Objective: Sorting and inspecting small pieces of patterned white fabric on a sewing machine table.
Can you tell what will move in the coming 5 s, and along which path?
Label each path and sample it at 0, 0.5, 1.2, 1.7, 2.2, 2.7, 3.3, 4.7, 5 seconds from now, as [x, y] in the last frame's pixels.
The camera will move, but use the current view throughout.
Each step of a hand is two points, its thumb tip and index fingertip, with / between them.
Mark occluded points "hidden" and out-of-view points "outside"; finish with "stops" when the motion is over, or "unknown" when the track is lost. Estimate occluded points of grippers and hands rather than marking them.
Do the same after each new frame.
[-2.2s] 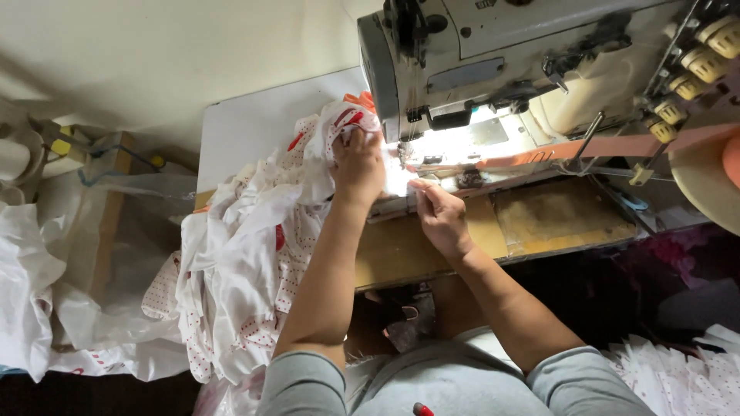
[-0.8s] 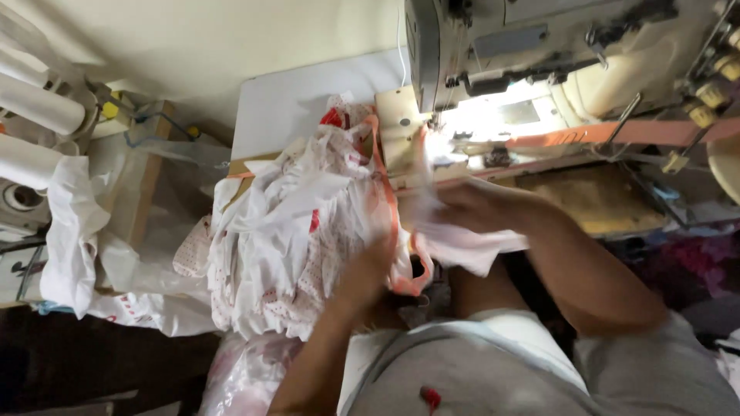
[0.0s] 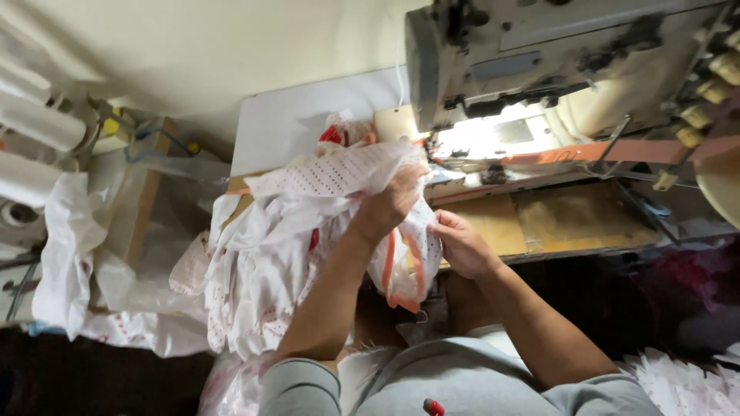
white dotted garment with red heart print: [372, 191] [396, 197] [419, 194] [410, 174] [399, 169] [379, 124] [369, 109] [346, 123] [346, 123]
white dotted garment with red heart print: [283, 248] [283, 248] [283, 248] [283, 248] [283, 248] [283, 248] [285, 240] [280, 253] [308, 276]
left hand: [413, 183]/[432, 175] [436, 185]/[430, 165] [418, 188]/[409, 166] [398, 140]/[392, 122] [391, 223]/[400, 215] [384, 161]/[390, 141] [282, 242]/[257, 227] [248, 273]/[241, 262] [330, 323]/[338, 310]
right hand: [429, 227]/[429, 228] [488, 215]/[482, 218] [465, 246]/[458, 243] [447, 223]/[442, 220] [453, 212]/[448, 187] [426, 194]/[418, 177] [355, 152]/[356, 135] [341, 227]/[336, 213] [308, 236]/[302, 180]

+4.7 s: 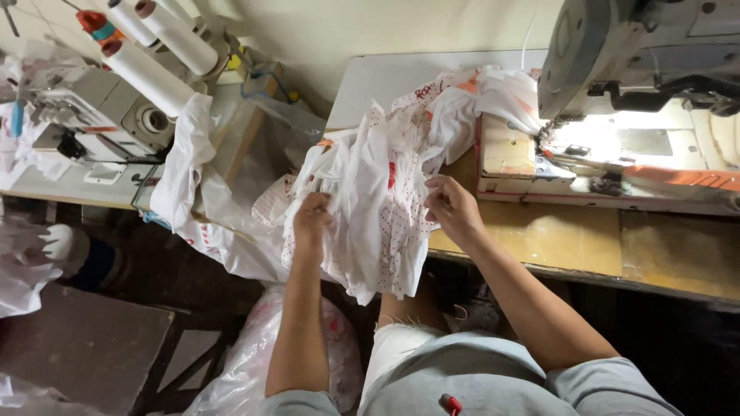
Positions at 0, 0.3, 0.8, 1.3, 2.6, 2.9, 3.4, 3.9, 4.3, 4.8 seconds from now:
white dotted garment with red heart print: [368, 208] [394, 234] [412, 227] [476, 217] [511, 191] [522, 181] [519, 198] [520, 203] [520, 214] [529, 230]
left hand: [331, 218]/[328, 206] [399, 286]/[410, 276] [400, 120]/[396, 103] [501, 142]/[505, 149] [477, 151]/[476, 143] [490, 146]/[495, 126] [532, 348]/[565, 330] [497, 268]/[503, 269] [487, 271]/[506, 274] [483, 270]/[498, 274]
right hand: [429, 199]/[428, 185] [399, 199]/[411, 142] [483, 279]/[481, 278] [520, 232]/[520, 234] [536, 231]/[532, 240] [535, 205]/[534, 202] [543, 213]/[536, 209] [535, 276]/[547, 261] [568, 217]/[565, 202] [709, 272]/[696, 262]

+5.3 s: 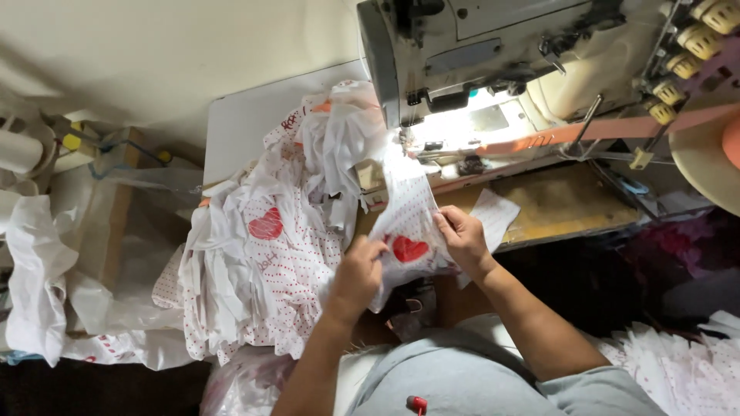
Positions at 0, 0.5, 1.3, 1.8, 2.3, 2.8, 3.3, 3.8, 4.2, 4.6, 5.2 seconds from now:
white dotted garment with red heart print: [405, 208] [386, 187] [362, 131] [351, 123] [415, 240] [306, 232] [361, 213] [377, 197] [393, 186] [386, 183] [383, 184]
left hand: [374, 269]/[391, 258] [365, 134]/[361, 140] [377, 154]/[385, 131] [335, 157]/[340, 139] [384, 222]/[385, 201] [360, 269]/[364, 255] [378, 209]/[371, 199] [392, 188]/[393, 168] [393, 157]/[395, 147] [411, 195]/[410, 202] [379, 133]/[373, 113]
right hand: [437, 213]/[433, 220] [435, 210]/[431, 221] [425, 188]/[416, 176] [430, 198]/[422, 181] [479, 244]/[456, 242] [342, 214]/[329, 186] [384, 248]/[382, 248] [440, 217]/[438, 218] [449, 203]/[454, 204] [447, 236]/[446, 235] [424, 218]/[421, 218]

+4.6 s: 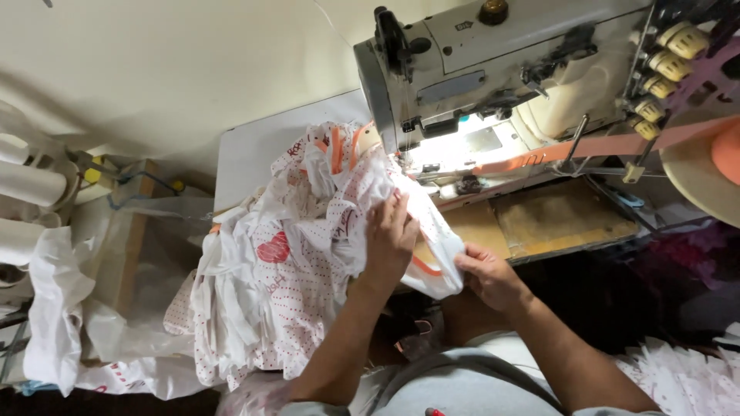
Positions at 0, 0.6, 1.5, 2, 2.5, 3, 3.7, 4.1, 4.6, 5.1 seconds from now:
white dotted garment with red heart print: [387, 208] [386, 209] [359, 142] [344, 155] stops
white dotted garment with red heart print: [277, 260] [277, 260] [277, 260] [281, 268] [260, 236] [278, 271] [319, 248] [321, 270] [314, 288] [337, 314]
left hand: [412, 218]/[412, 225] [380, 160]/[374, 141] [371, 173]/[365, 155] [267, 231]/[260, 206] [251, 212]/[249, 198] [215, 238]/[212, 208] [248, 228]/[244, 213] [202, 245]/[207, 229] [273, 253]/[285, 232] [318, 273]/[339, 272]
right hand: [450, 256]/[448, 255] [426, 239]/[423, 240] [422, 201]/[416, 193] [352, 204]/[349, 188] [285, 222]/[289, 180] [334, 210]/[331, 176] [370, 228]/[363, 217] [378, 238]/[372, 238] [331, 279]/[338, 273] [351, 279]/[350, 278]

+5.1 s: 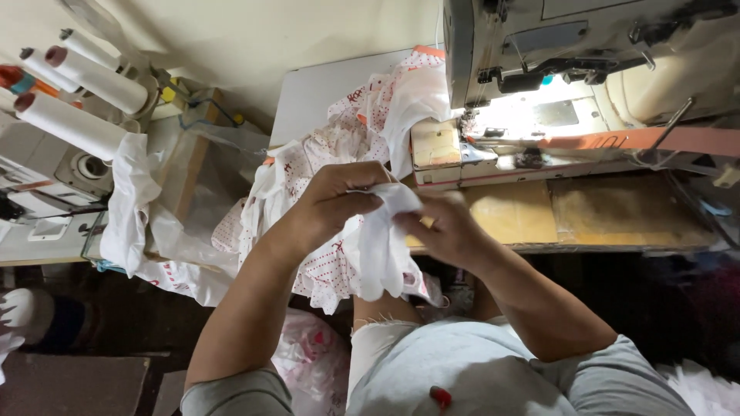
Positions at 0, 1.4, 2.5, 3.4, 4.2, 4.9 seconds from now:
white dotted garment with red heart print: [382, 243] [389, 220] [445, 179] [447, 169] [450, 192] [447, 191]
left hand: [374, 197]/[394, 200] [318, 115]/[323, 113] [460, 166]/[456, 157] [446, 243]/[451, 244] [429, 258]/[446, 262] [412, 245]/[431, 237]
right hand: [399, 217]/[398, 217] [434, 222]/[439, 220] [489, 219]/[485, 226] [467, 232]/[469, 222] [476, 250]/[482, 246] [478, 196]/[474, 207]

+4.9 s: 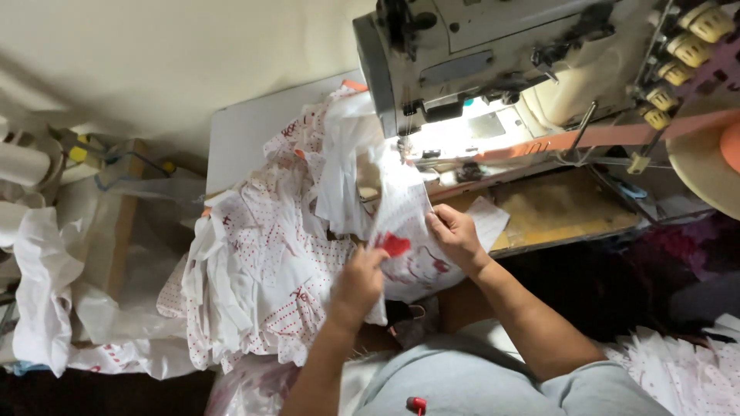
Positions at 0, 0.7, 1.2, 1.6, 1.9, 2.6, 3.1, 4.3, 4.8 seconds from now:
white dotted garment with red heart print: [399, 214] [364, 174] [360, 136] [340, 133] [383, 232] [332, 249] [381, 239] [392, 217] [386, 206]
left hand: [375, 277]/[392, 264] [372, 158]/[375, 150] [373, 149]/[376, 130] [324, 178]/[318, 155] [397, 237]/[399, 204] [379, 288]/[387, 278] [408, 201]/[427, 181] [412, 220]/[412, 201] [380, 162]/[375, 146]
right hand: [430, 214]/[428, 225] [426, 208]/[420, 201] [420, 191]/[413, 183] [428, 208]/[421, 191] [408, 273]/[398, 266] [358, 223]/[353, 211] [410, 239]/[407, 239] [446, 225]/[441, 230] [431, 237]/[427, 243]

